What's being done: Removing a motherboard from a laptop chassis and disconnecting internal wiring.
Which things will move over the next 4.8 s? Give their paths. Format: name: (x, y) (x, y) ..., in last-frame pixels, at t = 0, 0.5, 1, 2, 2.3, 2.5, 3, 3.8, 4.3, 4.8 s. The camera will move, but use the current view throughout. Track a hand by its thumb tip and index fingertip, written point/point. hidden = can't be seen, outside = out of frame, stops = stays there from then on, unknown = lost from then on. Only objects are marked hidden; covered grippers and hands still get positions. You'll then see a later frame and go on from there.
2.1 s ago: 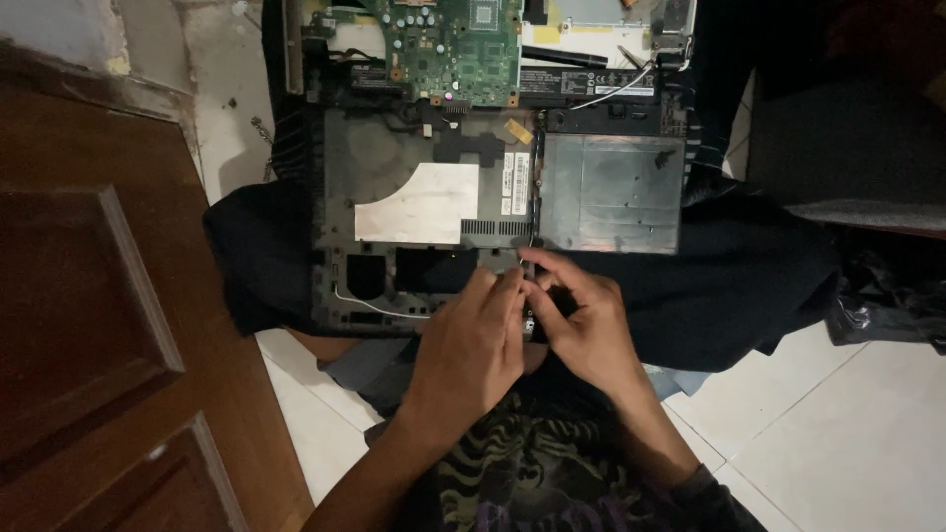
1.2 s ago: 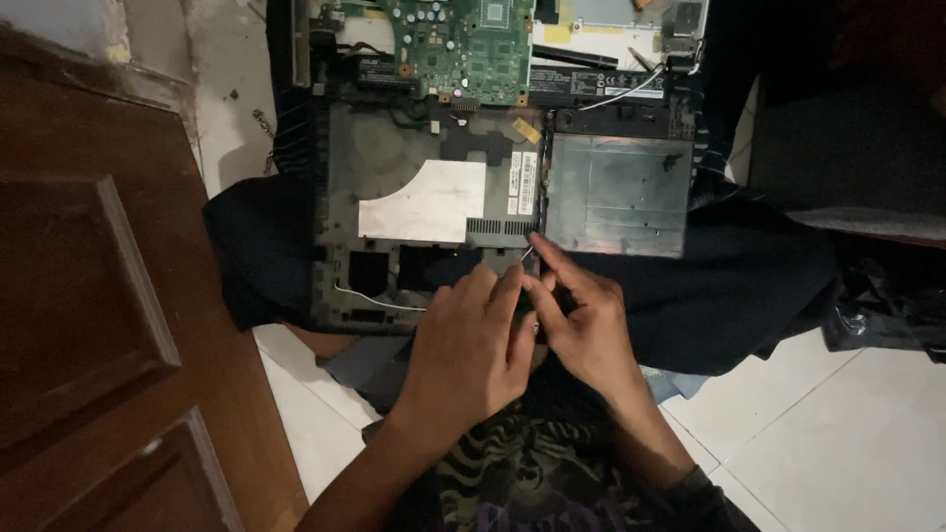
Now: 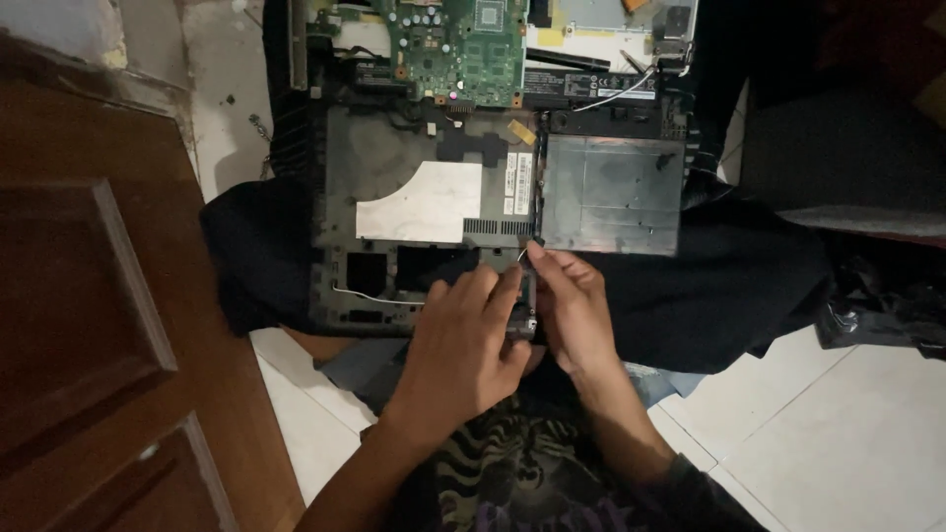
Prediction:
thin white antenna wire: (520, 259) (519, 258) (522, 254) (527, 257) (527, 258) (404, 302) (527, 259) stops
left hand: (519, 335)/(519, 271) (518, 338)/(521, 267) (534, 344)/(523, 261) (531, 274)/(530, 253) (534, 280)/(531, 260) (533, 284)/(532, 259) (521, 294)/(520, 264) (528, 289)/(524, 267) (531, 299)/(529, 278) (534, 313)/(526, 271)
right hand: (529, 244)/(519, 257) (524, 243)/(522, 262) (529, 242)/(528, 270) (530, 240)/(530, 267) (531, 240)/(531, 265) (531, 241)/(531, 267) (534, 240)/(530, 265) (531, 241)/(528, 265) (532, 243)/(529, 269) (529, 237)/(553, 285)

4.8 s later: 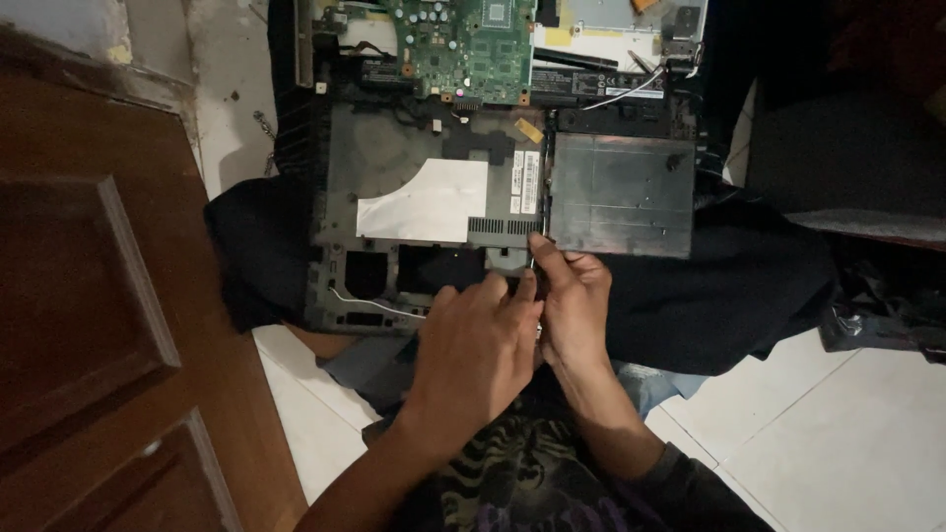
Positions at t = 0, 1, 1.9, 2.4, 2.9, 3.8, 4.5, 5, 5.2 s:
thin white antenna wire: (532, 266) (513, 278) (529, 268) (533, 292) (533, 274) (533, 279) (533, 263) stops
left hand: (539, 314)/(531, 271) (485, 295)/(494, 297) (542, 317)/(524, 271) (542, 313)/(533, 272) (536, 315)/(538, 276) (532, 309)/(531, 290) (536, 294)/(527, 275) (537, 294)/(532, 276) (538, 295)/(540, 279)
right hand: (535, 237)/(558, 286) (528, 236)/(530, 261) (535, 235)/(568, 291) (538, 237)/(557, 290) (539, 235)/(561, 291) (536, 236)/(531, 265) (537, 245)/(533, 270) stops

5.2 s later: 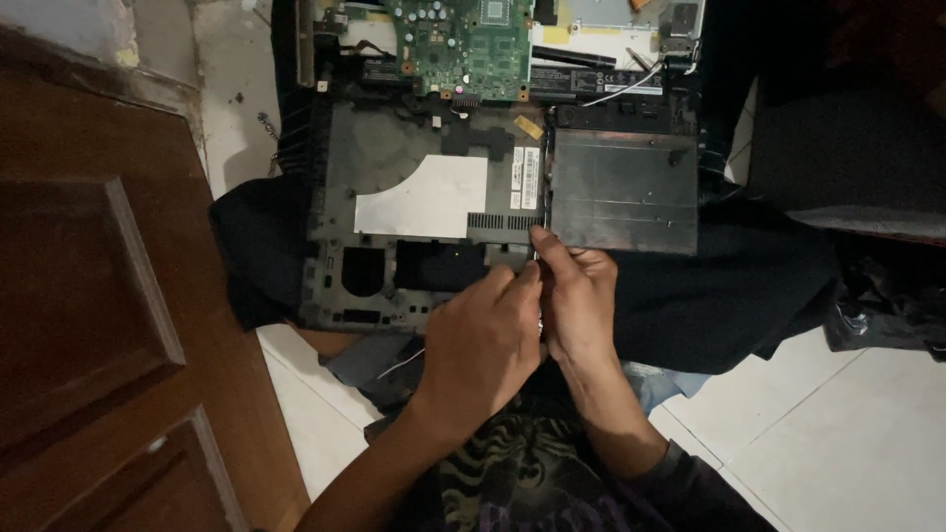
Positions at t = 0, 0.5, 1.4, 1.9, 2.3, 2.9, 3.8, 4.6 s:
thin white antenna wire: (535, 259) (536, 261) (537, 272) (537, 272) (537, 281) (539, 300) stops
left hand: (537, 290)/(539, 275) (526, 298)/(534, 270) (552, 328)/(540, 280) (568, 337)/(549, 285) (570, 345)/(548, 294) (536, 341)/(532, 314) (527, 337)/(532, 323) (527, 333)/(529, 326)
right hand: (535, 241)/(534, 269) (533, 231)/(533, 267) (536, 231)/(556, 285) (540, 258)/(549, 277) (525, 267)/(535, 269) (527, 274)/(538, 270) (527, 271)/(539, 263) (523, 271)/(527, 262)

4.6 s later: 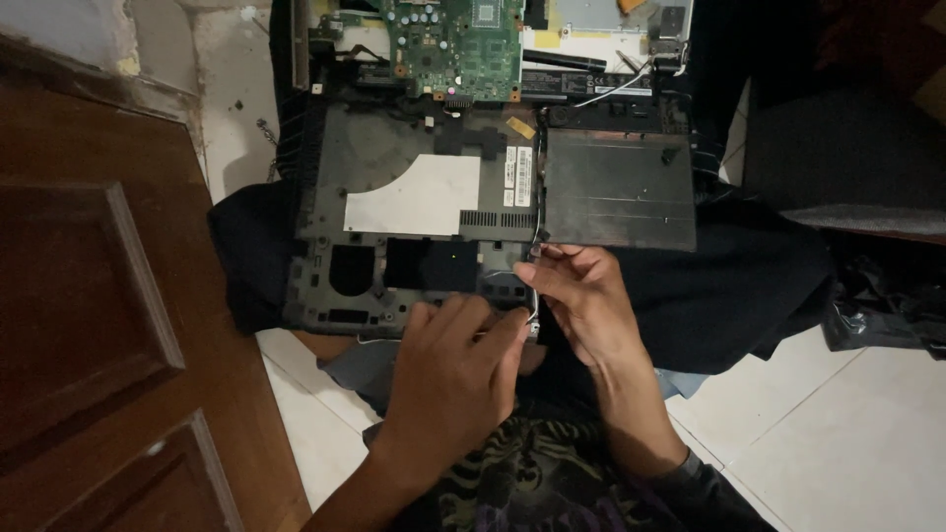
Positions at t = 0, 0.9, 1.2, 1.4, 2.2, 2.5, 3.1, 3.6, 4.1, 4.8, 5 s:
right hand: (516, 267)/(520, 258) (516, 264)/(520, 258) (516, 264)/(534, 267) (512, 265)/(530, 262) (511, 263)/(531, 267) (519, 262)/(519, 253) (520, 259)/(538, 270) (520, 273)/(533, 259) (521, 274)/(539, 264) (527, 270)/(536, 259) (525, 267)/(531, 255)

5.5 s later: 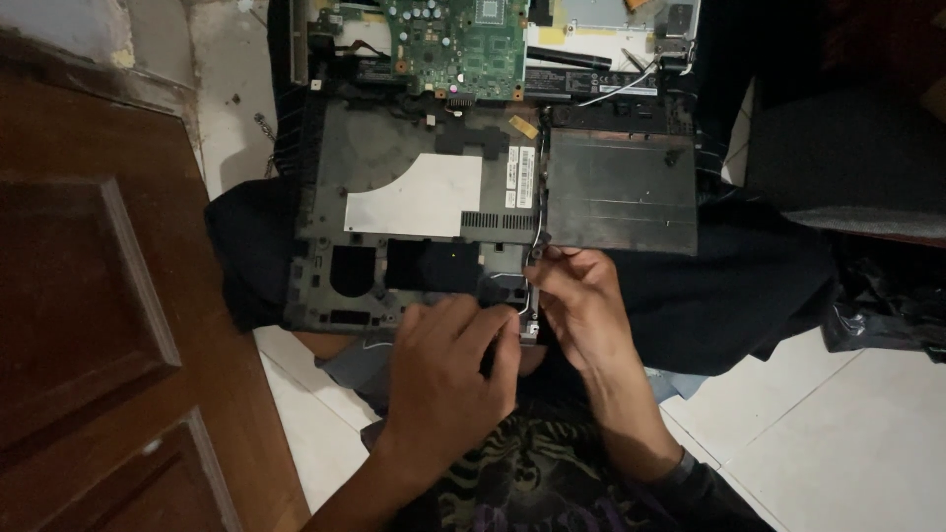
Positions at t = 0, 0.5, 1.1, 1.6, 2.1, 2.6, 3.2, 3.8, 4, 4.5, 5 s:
left hand: (514, 322)/(511, 322) (520, 327)/(520, 313) (517, 321)/(516, 317) (519, 338)/(525, 309) (533, 341)/(533, 308) (548, 353)/(539, 313) (491, 337)/(515, 325) (482, 328)/(517, 321) (480, 324)/(514, 319) (483, 312)/(501, 295) (510, 313)/(511, 298)
right hand: (522, 268)/(520, 257) (524, 269)/(539, 272) (524, 267)/(524, 261) (519, 270)/(532, 268) (520, 267)/(534, 272) (521, 267)/(543, 276) (521, 268)/(528, 266) (544, 276)/(547, 254) (535, 289)/(534, 256) (520, 283)/(532, 253) (525, 280)/(536, 262)

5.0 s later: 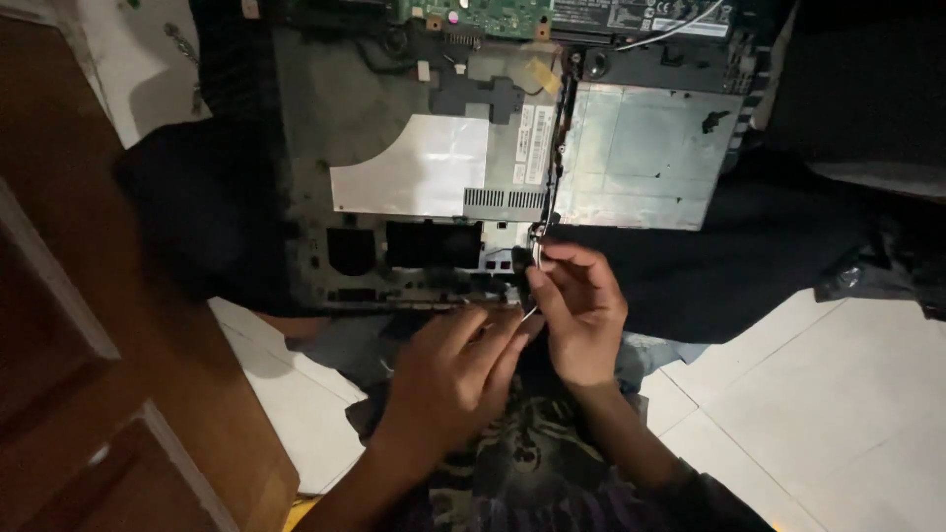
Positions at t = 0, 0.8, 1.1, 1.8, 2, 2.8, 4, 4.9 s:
thin white antenna wire: (529, 312) (540, 244) (539, 243) (525, 249) (524, 234) (535, 249) stops
left hand: (524, 334)/(525, 313) (511, 343)/(502, 314) (465, 291)/(485, 279) (483, 232)/(521, 238) (493, 246)/(531, 262) (488, 260)/(530, 261) (513, 250)/(544, 253) (521, 249)/(550, 253)
right hand: (535, 275)/(549, 255) (534, 250)/(551, 229) (540, 252)/(543, 239) (531, 253)/(527, 229) (529, 249)/(526, 232) (530, 253)/(526, 235) (531, 264)/(531, 247) (536, 266)/(533, 252)

